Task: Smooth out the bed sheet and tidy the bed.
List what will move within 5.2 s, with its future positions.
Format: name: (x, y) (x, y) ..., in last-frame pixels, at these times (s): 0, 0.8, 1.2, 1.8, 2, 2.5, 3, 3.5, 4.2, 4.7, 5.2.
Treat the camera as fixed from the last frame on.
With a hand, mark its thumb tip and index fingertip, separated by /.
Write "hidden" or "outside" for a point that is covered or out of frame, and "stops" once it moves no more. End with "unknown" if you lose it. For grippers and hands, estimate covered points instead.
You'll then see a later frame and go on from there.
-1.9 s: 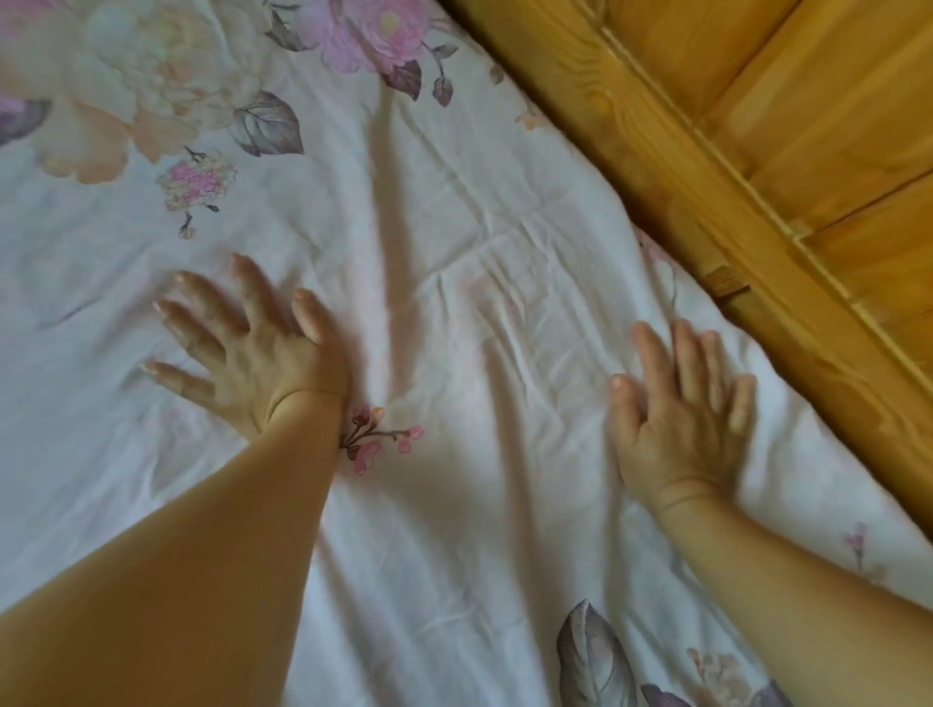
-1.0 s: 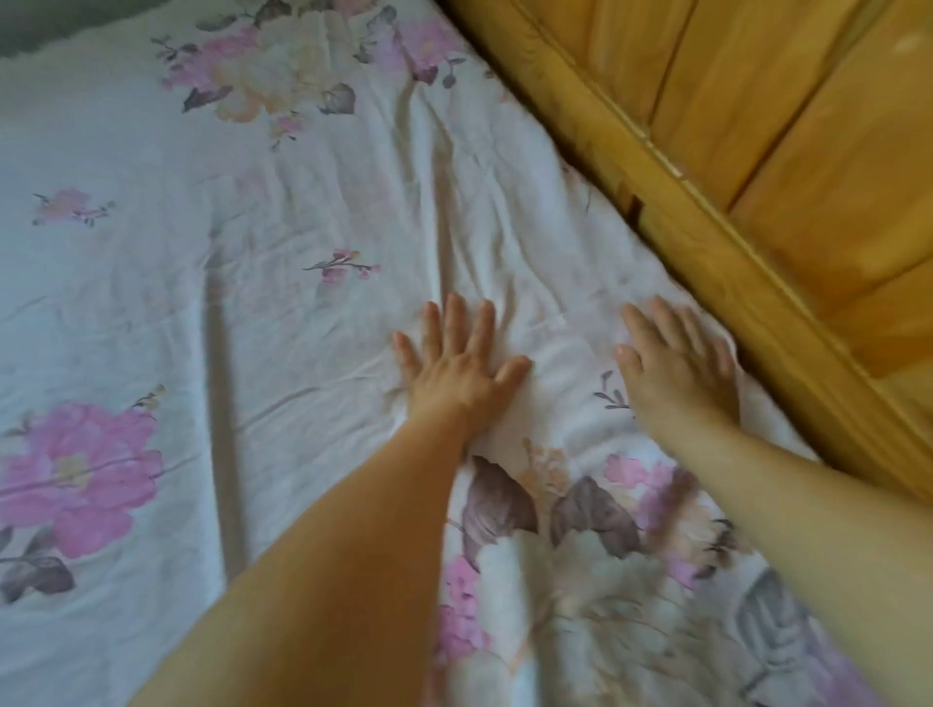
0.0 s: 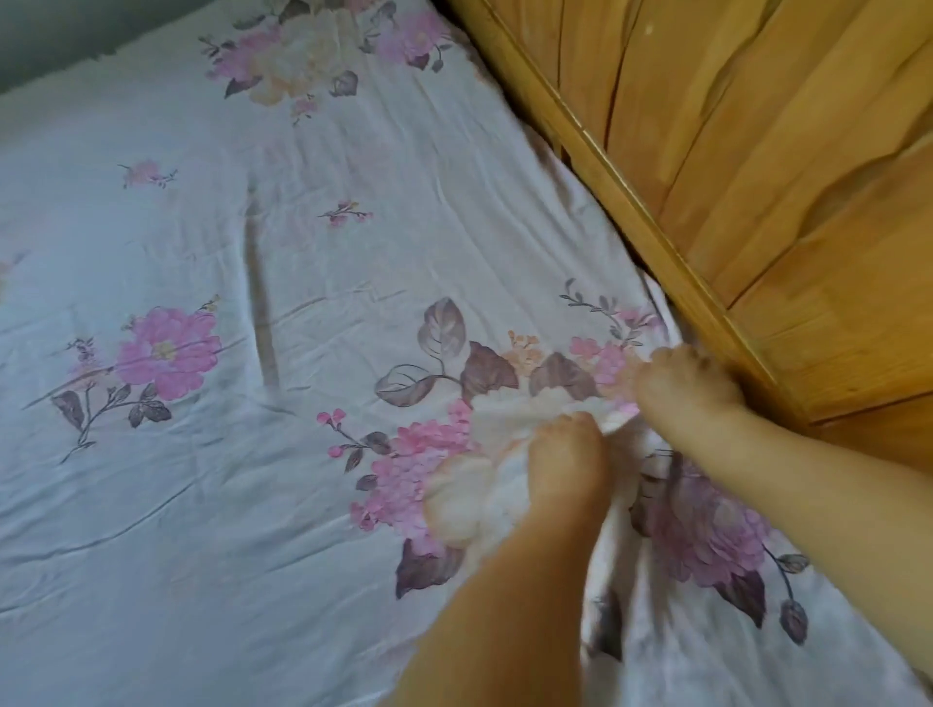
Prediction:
pale pink floral bed sheet: (306, 335) (387, 457) (417, 486) (397, 569) (395, 587) (324, 630) outside outside (102, 611) (136, 559) (138, 475)
left hand: (564, 444)/(570, 426) outside (619, 698)/(617, 664) outside outside outside outside outside outside outside outside
right hand: (660, 374)/(645, 365) outside/(763, 657) (856, 677)/(826, 657) outside outside outside outside outside outside outside outside

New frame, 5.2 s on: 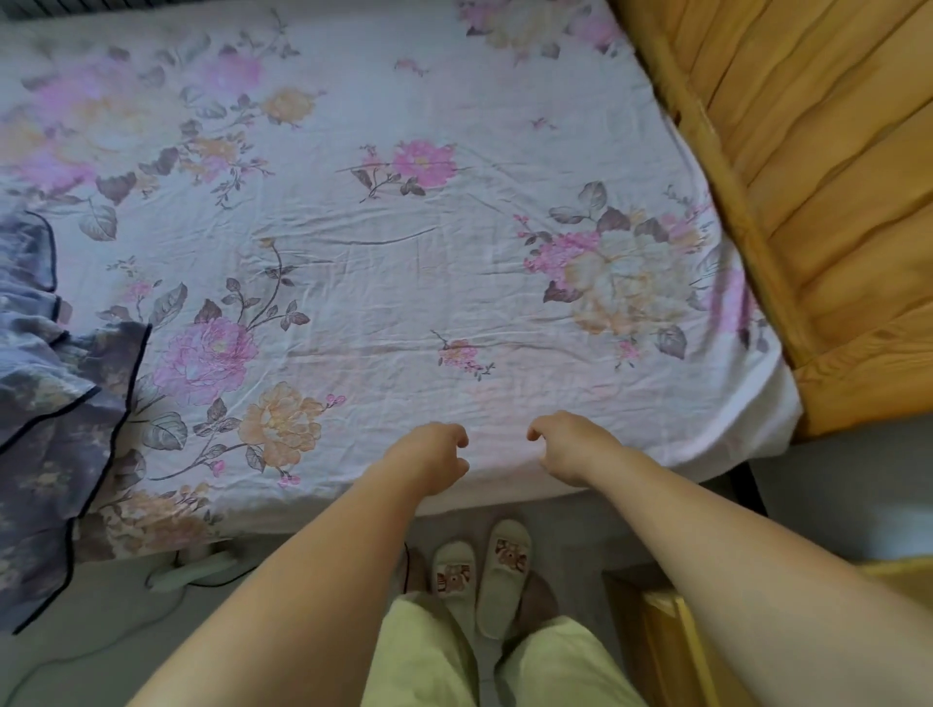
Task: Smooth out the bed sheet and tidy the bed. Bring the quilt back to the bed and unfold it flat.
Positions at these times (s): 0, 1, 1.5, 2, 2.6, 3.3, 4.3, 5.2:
left hand: (463, 456)/(464, 434) (459, 394)/(462, 373) (416, 354)/(426, 355) (405, 351)/(377, 373) (536, 438)/(503, 453) outside unknown
right hand: (550, 447)/(528, 428) (555, 401)/(525, 385) (517, 400)/(501, 387) (519, 422)/(510, 408) (675, 650)/(670, 634) outside unknown

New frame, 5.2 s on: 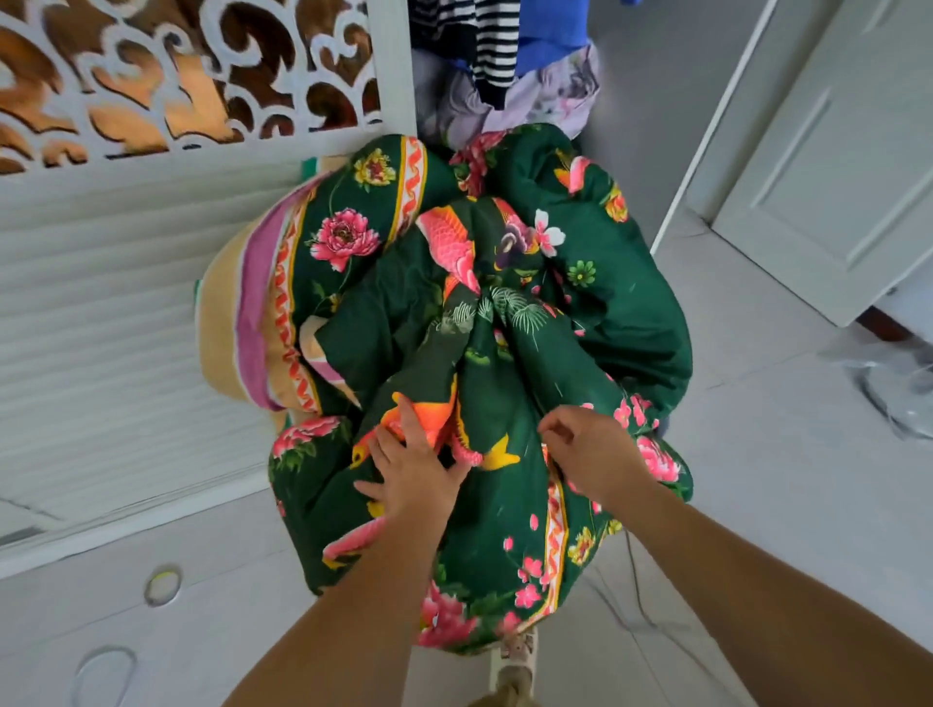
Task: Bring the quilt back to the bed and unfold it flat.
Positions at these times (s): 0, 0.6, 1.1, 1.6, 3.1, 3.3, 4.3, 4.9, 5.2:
green quilt with fish and flower print: (466, 364) (489, 311) (526, 316) (517, 285) (492, 214) (498, 223) (495, 243) (505, 228) (487, 235)
left hand: (468, 455)/(395, 396) (437, 458)/(400, 405) (391, 464)/(377, 463) (461, 132)/(415, 162) (415, 292)/(412, 177) (422, 308)/(402, 211) (455, 324)/(440, 263) (469, 321)/(456, 282) (455, 334)/(441, 280)
right hand: (547, 428)/(538, 429) (506, 522)/(466, 485) (511, 491)/(502, 464) (493, 145)/(495, 141) (491, 192)/(490, 149) (500, 181)/(512, 126) (503, 210)/(483, 181) (478, 213)/(470, 183) (447, 256)/(446, 218)

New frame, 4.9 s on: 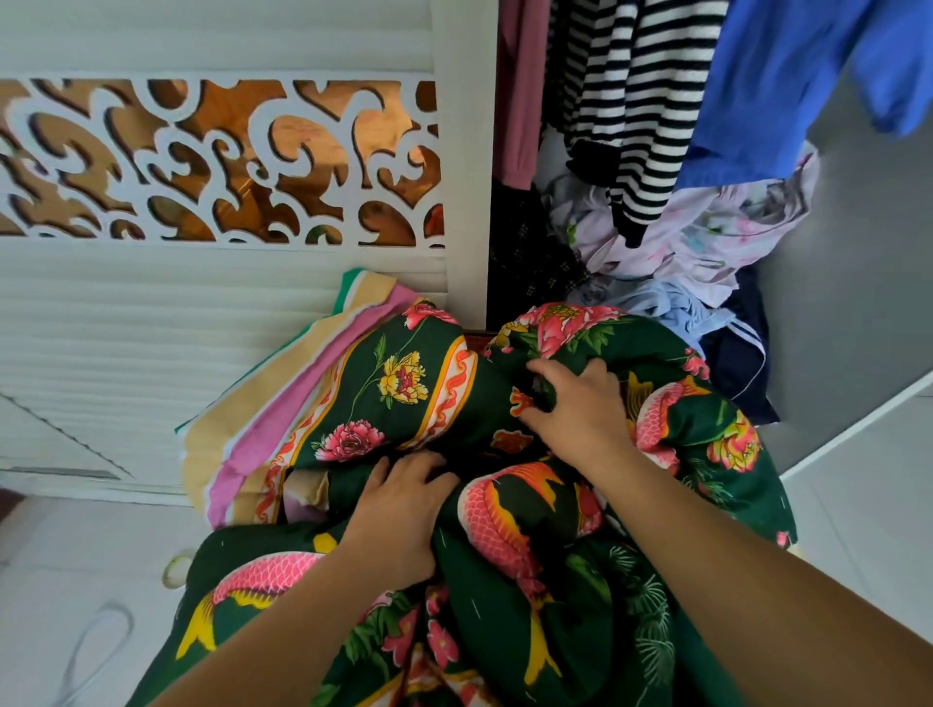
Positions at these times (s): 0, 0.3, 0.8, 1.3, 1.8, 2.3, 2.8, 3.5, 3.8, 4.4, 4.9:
green quilt with fish and flower print: (496, 503) (492, 496) (477, 539) (440, 592) outside hidden hidden hidden hidden hidden hidden
left hand: (448, 552)/(461, 479) (434, 548)/(454, 457) (453, 652)/(455, 570) outside unknown
right hand: (519, 402)/(528, 354) (468, 434)/(493, 375) (471, 472)/(495, 448) outside/(351, 706) unknown

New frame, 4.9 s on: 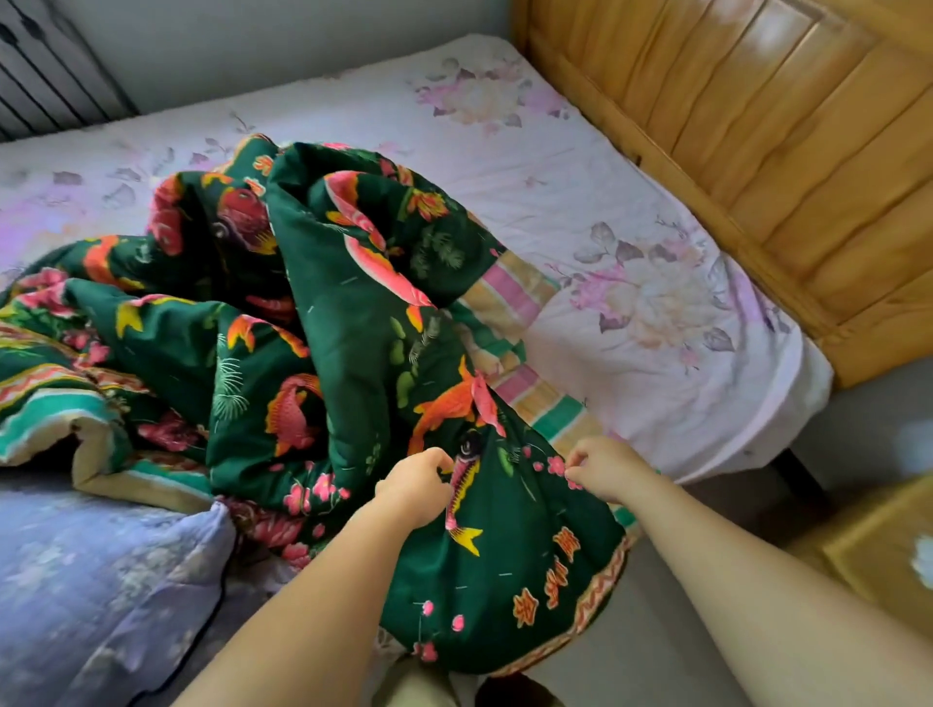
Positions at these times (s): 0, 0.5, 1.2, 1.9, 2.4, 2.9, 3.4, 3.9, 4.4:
green quilt with fish and flower print: (321, 364) (328, 375) (342, 354) (439, 204) (429, 284) (408, 304) stops
left hand: (444, 485)/(451, 465) (484, 498)/(473, 474) (524, 404)/(498, 372) outside (684, 213)/(639, 198) (665, 225)/(623, 216) (619, 225)/(568, 229) (639, 188)/(595, 185) (565, 136)/(537, 132)
right hand: (568, 469)/(566, 475) (492, 472)/(530, 462) (513, 331)/(526, 322) outside (754, 164)/(745, 161) (701, 182)/(688, 183) (622, 201)/(611, 205) (654, 186)/(640, 191) (623, 151)/(604, 157)

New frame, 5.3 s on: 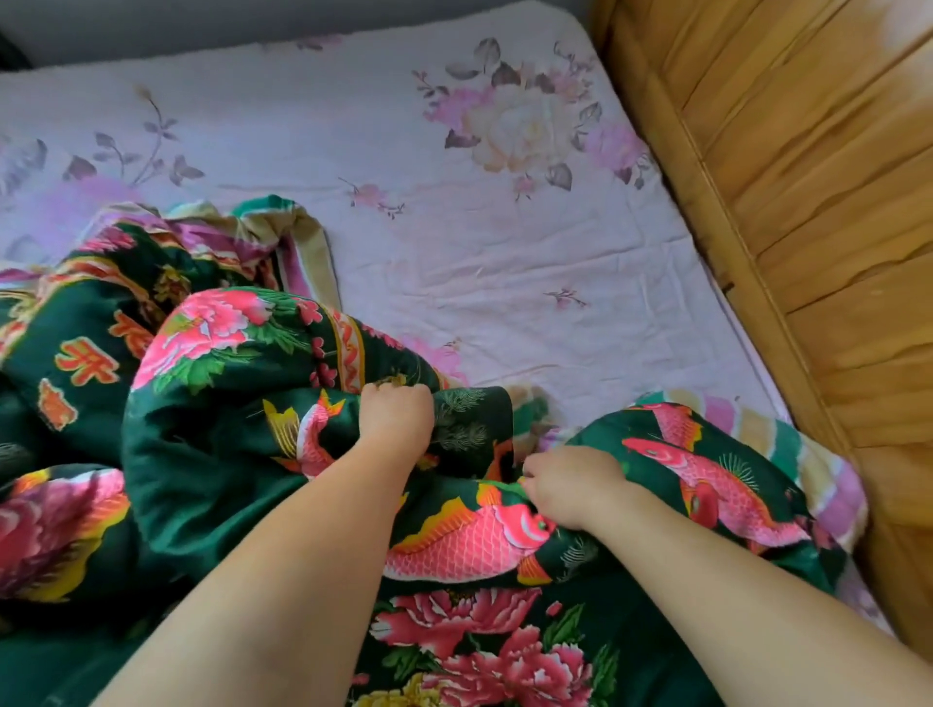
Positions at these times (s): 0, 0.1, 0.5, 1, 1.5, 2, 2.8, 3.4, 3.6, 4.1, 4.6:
green quilt with fish and flower print: (364, 488) (365, 489) (357, 480) (499, 451) (496, 462) (439, 438) (380, 455) (404, 391) (409, 396) (452, 282) outside
left hand: (410, 410)/(417, 394) (424, 419)/(427, 413) (580, 419)/(567, 384) (909, 373)/(890, 302) (683, 367)/(653, 364) (531, 357)/(477, 258) (418, 398)/(425, 355) (334, 337)/(339, 314) (335, 321)/(328, 290) (276, 66)/outside unknown
right hand: (535, 477)/(533, 481) (536, 480)/(532, 476) (594, 343)/(565, 410) (870, 224)/(818, 174) (835, 469)/(844, 490) (637, 294)/(631, 296) (536, 386)/(552, 347) (638, 222)/(686, 165) (649, 255)/(681, 221) outside unknown

